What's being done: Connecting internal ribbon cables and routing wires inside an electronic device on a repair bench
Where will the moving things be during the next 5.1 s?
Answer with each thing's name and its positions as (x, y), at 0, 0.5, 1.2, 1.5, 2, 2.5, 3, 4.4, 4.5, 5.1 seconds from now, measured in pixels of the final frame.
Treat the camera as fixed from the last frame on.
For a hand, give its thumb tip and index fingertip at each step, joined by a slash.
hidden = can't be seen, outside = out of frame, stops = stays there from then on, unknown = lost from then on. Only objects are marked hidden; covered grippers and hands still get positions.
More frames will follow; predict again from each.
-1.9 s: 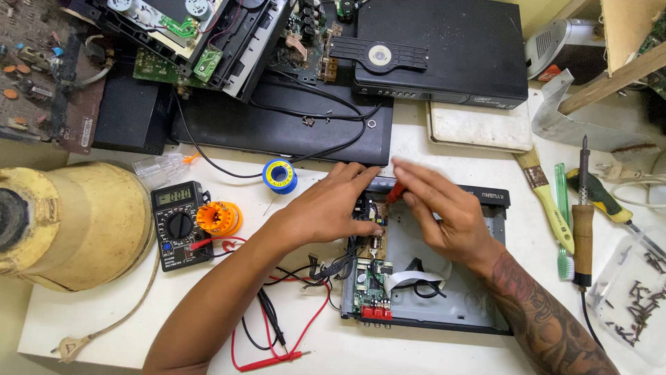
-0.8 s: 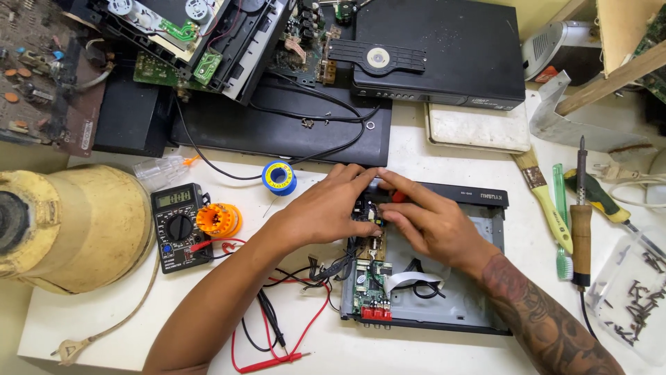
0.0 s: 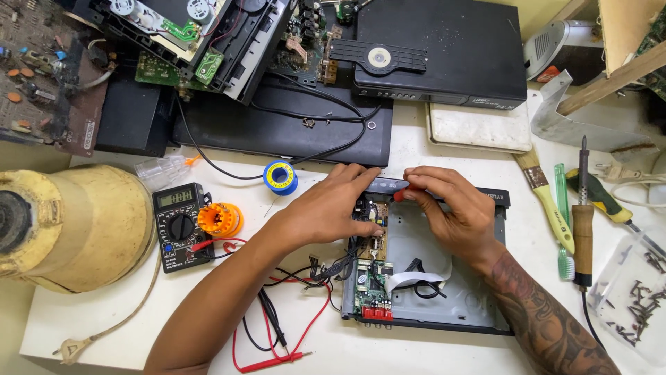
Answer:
right hand: (407, 189)/(410, 175) (405, 192)/(409, 180) (404, 194)/(408, 186) (404, 194)/(408, 186) (397, 198)/(389, 185) (398, 200)/(399, 176) (395, 197)/(386, 180) (406, 187)/(395, 167) (401, 189)/(400, 168) (398, 200)/(413, 180)

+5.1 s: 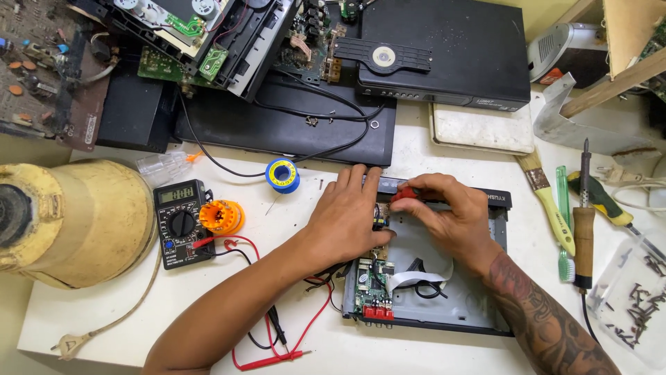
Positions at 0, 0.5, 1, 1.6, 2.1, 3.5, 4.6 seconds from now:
red stubby screwdriver: (404, 195) (392, 196) (404, 194) (468, 183) (511, 176) (499, 195) (499, 195)
black wire bundle with connectors: (327, 275) (327, 275) (327, 275) (327, 275) (327, 275) (327, 275) (355, 267)
left hand: (385, 237)/(377, 172) (389, 239)/(377, 173) (389, 240)/(378, 170) (315, 163)/(305, 115) (366, 253)/(374, 234) (376, 293)/(412, 253) (335, 267)/(343, 246)
right hand: (401, 199)/(416, 179) (399, 192)/(386, 184) (403, 201)/(406, 171) (546, 147)/(542, 128) (505, 185)/(497, 164) (441, 282)/(421, 274) (379, 230)/(368, 207)

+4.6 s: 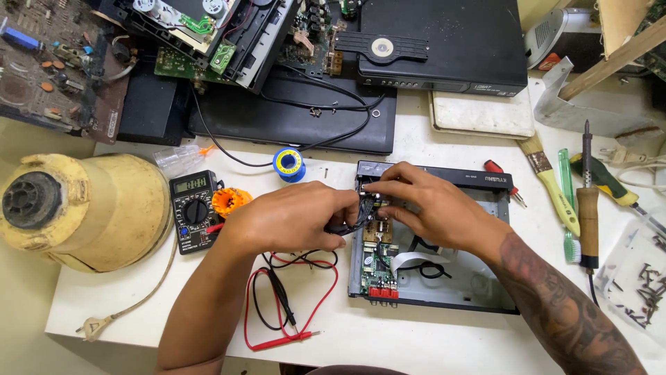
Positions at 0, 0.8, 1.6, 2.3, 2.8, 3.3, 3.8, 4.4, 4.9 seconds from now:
black wire bundle with connectors: (352, 221) (357, 224) (345, 200) (342, 202) (344, 210) (355, 230) (356, 223) (353, 213) (337, 220)
left hand: (338, 242)/(346, 224) (338, 237)/(347, 220) (324, 182)/(331, 189) (322, 182)/(327, 192) (326, 196)/(331, 201) (337, 229)/(340, 233) (347, 209)/(372, 218) (347, 211)/(365, 216) (345, 214)/(373, 204)
right hand: (381, 210)/(370, 188) (379, 195)/(374, 180) (374, 198)/(363, 188) (361, 212)/(363, 205) (370, 226)/(375, 223) (394, 256)/(386, 237) (393, 261)/(385, 245) (380, 288)/(364, 272) (388, 282)/(375, 264)

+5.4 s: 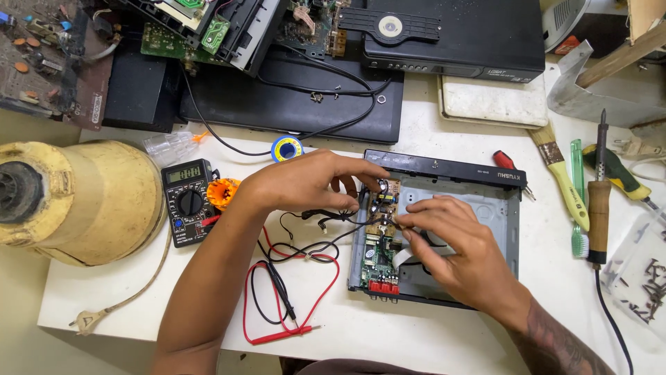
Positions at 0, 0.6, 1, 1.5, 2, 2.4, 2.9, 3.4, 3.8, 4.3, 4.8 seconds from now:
black wire bundle with connectors: (335, 214) (347, 212) (348, 214) (354, 217) (374, 207) (380, 200) (400, 191) (394, 188) (399, 191) (402, 203) (394, 205)
left hand: (354, 205)/(391, 177) (337, 231)/(347, 199) (345, 219)/(361, 200) (344, 206)/(377, 194) (350, 219)/(386, 172) (363, 231)/(397, 145) (397, 208)/(420, 173) (388, 205)/(408, 172) (368, 221)/(382, 192) (373, 234)/(389, 202) (370, 235)/(382, 200)
right hand: (404, 237)/(398, 221) (394, 203)/(387, 201) (404, 223)/(398, 221) (421, 193)/(411, 191) (402, 212)/(396, 178) (360, 245)/(381, 162) (370, 247)/(421, 203) (418, 220)/(417, 177) (455, 216)/(411, 187) (415, 220)/(403, 184) (380, 244)/(401, 214)

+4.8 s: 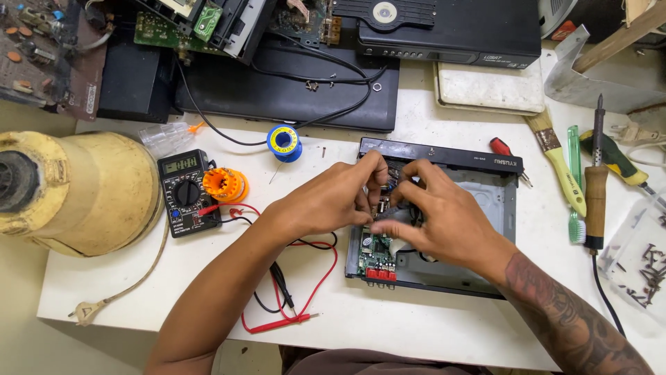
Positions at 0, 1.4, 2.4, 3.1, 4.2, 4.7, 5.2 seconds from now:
left hand: (366, 223)/(377, 187) (356, 220)/(373, 206) (356, 227)/(367, 220) (358, 227)/(369, 219) (359, 223)/(371, 215) (361, 211)/(366, 207) (369, 207)/(377, 204)
right hand: (375, 232)/(396, 202) (379, 231)/(383, 224) (387, 242)/(382, 230) (381, 244)/(378, 232) (373, 241)/(378, 234) (431, 225)/(413, 177) (415, 222)/(407, 193)

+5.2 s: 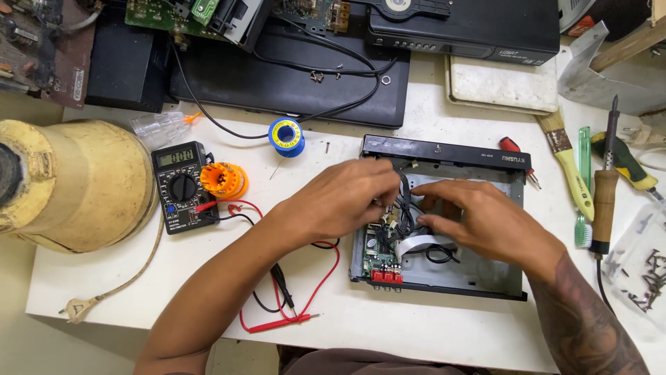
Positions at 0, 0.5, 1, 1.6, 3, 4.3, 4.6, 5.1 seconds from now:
black wire bundle with connectors: (404, 198) (406, 197) (401, 197) (410, 196) (389, 191) (371, 184) (365, 177) (364, 176)
left hand: (374, 206)/(383, 204) (389, 230)/(406, 221) (385, 238)/(379, 219) (375, 227)/(392, 202) (361, 203)/(399, 174) (356, 197)/(370, 190) (354, 202)/(355, 193) (356, 202)/(361, 192)
right hand: (420, 222)/(412, 192) (436, 203)/(427, 185) (410, 247)/(392, 215) (441, 202)/(429, 192) (424, 220)/(418, 208) (434, 237)/(425, 215) (444, 237)/(430, 212) (402, 239)/(394, 216)

